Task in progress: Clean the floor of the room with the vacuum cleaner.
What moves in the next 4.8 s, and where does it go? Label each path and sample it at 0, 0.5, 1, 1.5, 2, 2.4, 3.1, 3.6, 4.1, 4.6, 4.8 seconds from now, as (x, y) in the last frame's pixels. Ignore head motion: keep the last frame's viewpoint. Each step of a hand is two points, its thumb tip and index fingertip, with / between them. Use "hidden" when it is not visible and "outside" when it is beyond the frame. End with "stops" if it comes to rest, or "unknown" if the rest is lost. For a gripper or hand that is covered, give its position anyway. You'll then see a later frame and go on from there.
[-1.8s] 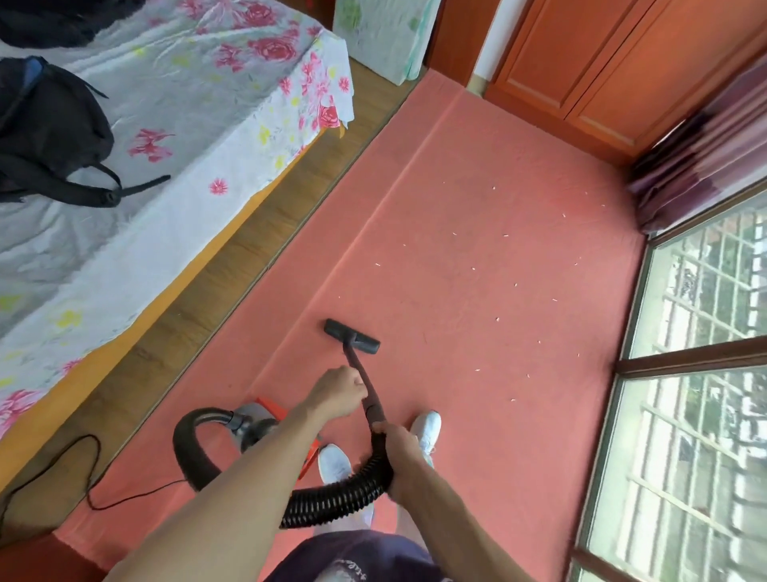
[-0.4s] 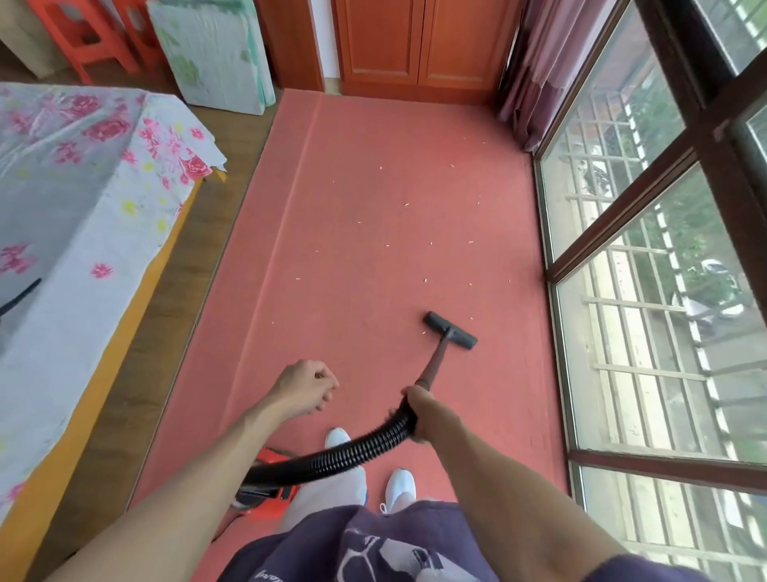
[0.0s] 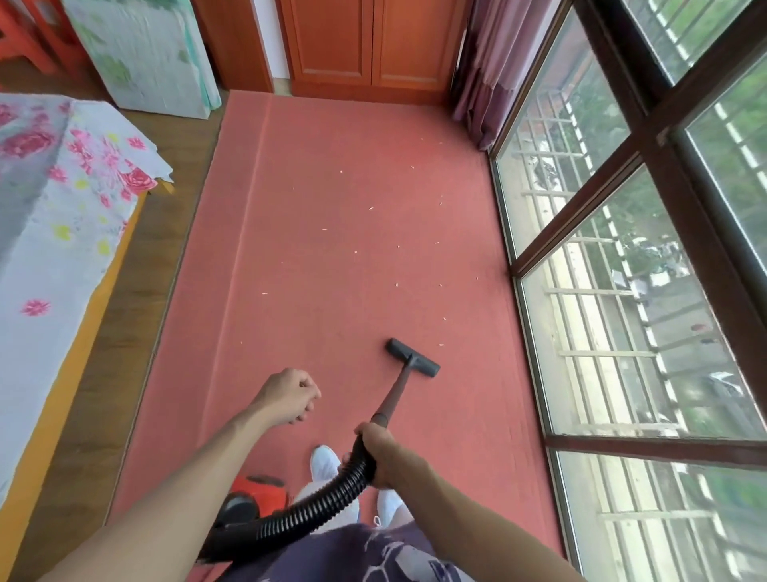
red canister vacuum cleaner with black hose and wand: (383, 414) (363, 395) (343, 406) (365, 390) (428, 390) (380, 413) (420, 362) (450, 328) (515, 252) (496, 250) (478, 258)
left hand: (308, 391)/(316, 400) (269, 379)/(277, 389) (275, 383)/(281, 392) (305, 373)/(311, 383) (304, 387)/(309, 396) (340, 387)/(345, 398) (342, 354)/(347, 363) (378, 300)/(386, 310) (418, 266)/(427, 273) (376, 259)/(383, 264) (368, 265)/(375, 271)
right hand: (355, 435)/(358, 443) (341, 416)/(347, 422) (320, 432)/(325, 439) (334, 394)/(329, 398) (407, 404)/(409, 408) (348, 425)/(344, 430) (391, 371)/(394, 377) (423, 325)/(423, 335) (498, 247)/(497, 250) (475, 244)/(476, 245) (453, 254)/(454, 256)

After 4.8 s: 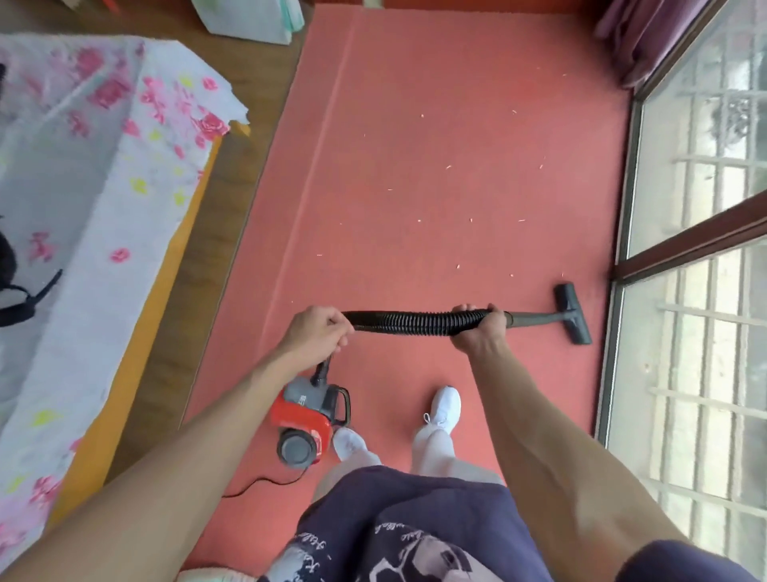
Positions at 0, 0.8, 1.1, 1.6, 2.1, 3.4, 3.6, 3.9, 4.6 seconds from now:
red canister vacuum cleaner with black hose and wand: (513, 319) (297, 396) (236, 383) (212, 355) (202, 309) (185, 248) (178, 300) (165, 299) (214, 338)
left hand: (343, 326)/(351, 334) (187, 374)/(195, 377) (159, 394)/(167, 396) (133, 403)/(142, 405) (167, 345)/(170, 344) (169, 331)/(172, 324) (161, 331)/(168, 325) (158, 337)/(163, 328) (173, 337)/(183, 338)
right hand: (482, 302)/(478, 311) (264, 392)/(254, 405) (218, 405)/(217, 413) (225, 376)/(222, 379) (214, 327)/(218, 330) (193, 275)/(197, 274) (193, 323)/(187, 325) (181, 311)/(170, 317) (223, 350)/(222, 353)

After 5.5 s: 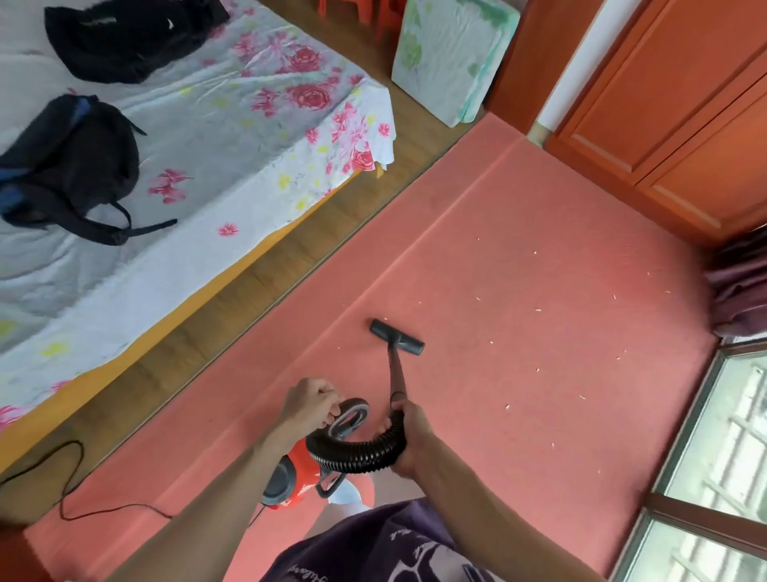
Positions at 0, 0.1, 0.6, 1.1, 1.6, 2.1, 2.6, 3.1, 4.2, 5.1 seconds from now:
red canister vacuum cleaner with black hose and wand: (398, 394) (411, 366) (418, 386) (422, 391) (456, 344) (459, 311) (396, 296) (380, 256) (391, 193) (433, 160)
left hand: (336, 396)/(339, 403) (343, 383)/(346, 389) (383, 384)/(387, 394) (371, 402)/(379, 409) (410, 353)/(415, 359) (431, 317)/(437, 322) (375, 303)/(383, 307) (367, 245)/(371, 247) (344, 213)/(355, 211) (380, 146)/(385, 148)
right hand: (387, 409)/(392, 418) (399, 382)/(404, 388) (398, 401)/(404, 410) (406, 414)/(402, 418) (453, 367)/(449, 367) (452, 335)/(450, 338) (397, 316)/(395, 321) (374, 272)/(378, 280) (377, 204)/(379, 211) (419, 167)/(422, 176)

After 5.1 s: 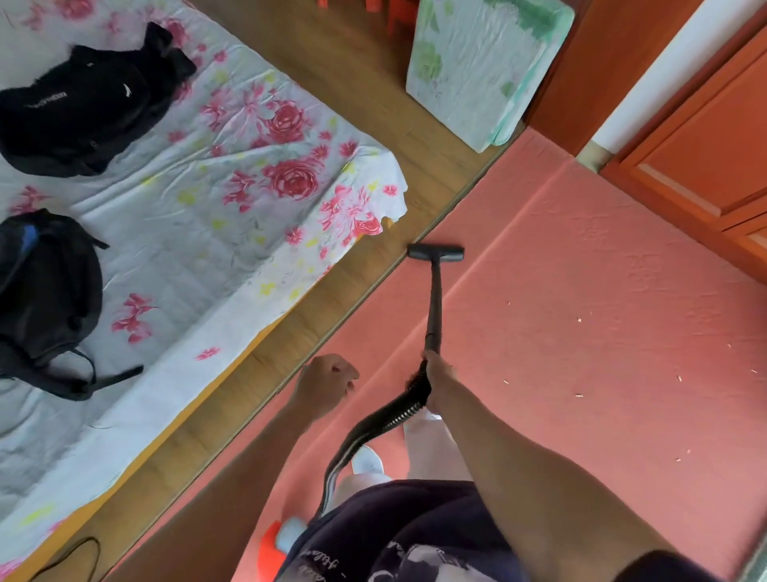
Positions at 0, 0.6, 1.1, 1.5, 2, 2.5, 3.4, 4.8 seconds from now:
red canister vacuum cleaner with black hose and wand: (433, 343) (428, 407) (429, 464) outside outside outside outside outside
left hand: (350, 373)/(356, 380) (389, 381)/(394, 393) (356, 486)/(363, 499) (404, 571)/outside outside outside outside outside
right hand: (413, 355)/(418, 368) (403, 418)/(397, 431) (413, 472)/(409, 485) outside outside outside outside outside

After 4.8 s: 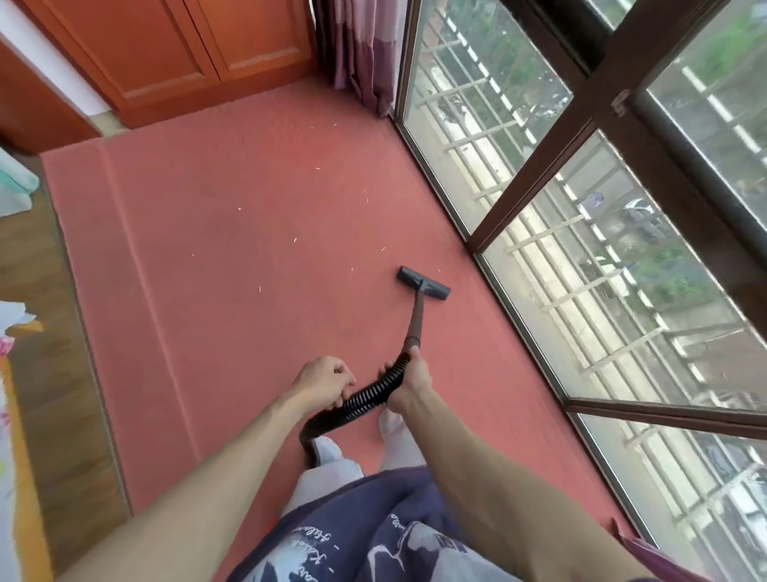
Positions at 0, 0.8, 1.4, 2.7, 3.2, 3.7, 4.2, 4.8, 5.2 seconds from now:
red canister vacuum cleaner with black hose and wand: (412, 342) (408, 302) (383, 272) (367, 209) (376, 264) (443, 426) (419, 528) outside outside
left hand: (345, 379)/(353, 387) (374, 264)/(386, 270) (335, 249)/(347, 255) (327, 229)/(337, 231) (322, 312)/(332, 313) (396, 512)/(405, 514) outside outside outside
right hand: (405, 343)/(396, 359) (392, 306)/(374, 313) (359, 265)/(342, 278) (349, 231)/(352, 237) (355, 286)/(361, 290) (421, 392)/(436, 414) (400, 510)/(410, 521) outside outside

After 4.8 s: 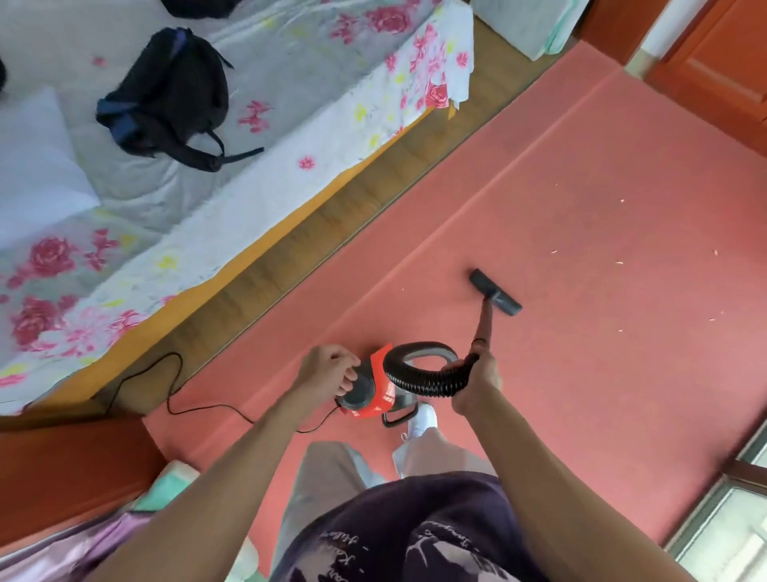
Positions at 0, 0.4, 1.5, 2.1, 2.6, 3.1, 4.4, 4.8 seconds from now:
red canister vacuum cleaner with black hose and wand: (481, 343) (431, 320) (401, 166) (472, 135) (527, 96) (604, 121) (647, 189) (702, 217)
left hand: (350, 363)/(357, 368) (325, 300)/(332, 305) (352, 113)/(351, 122) (456, 72)/(453, 82) (510, 33)/(507, 41) (576, 46)/(573, 54) (669, 111)/(662, 117) (750, 132)/(746, 136)
right hand: (469, 347)/(465, 357) (423, 329)/(420, 335) (391, 172)/(383, 174) (457, 138)/(448, 141) (511, 97)/(504, 98) (591, 117)/(584, 125) (622, 171)/(610, 178) (677, 204)/(671, 209)

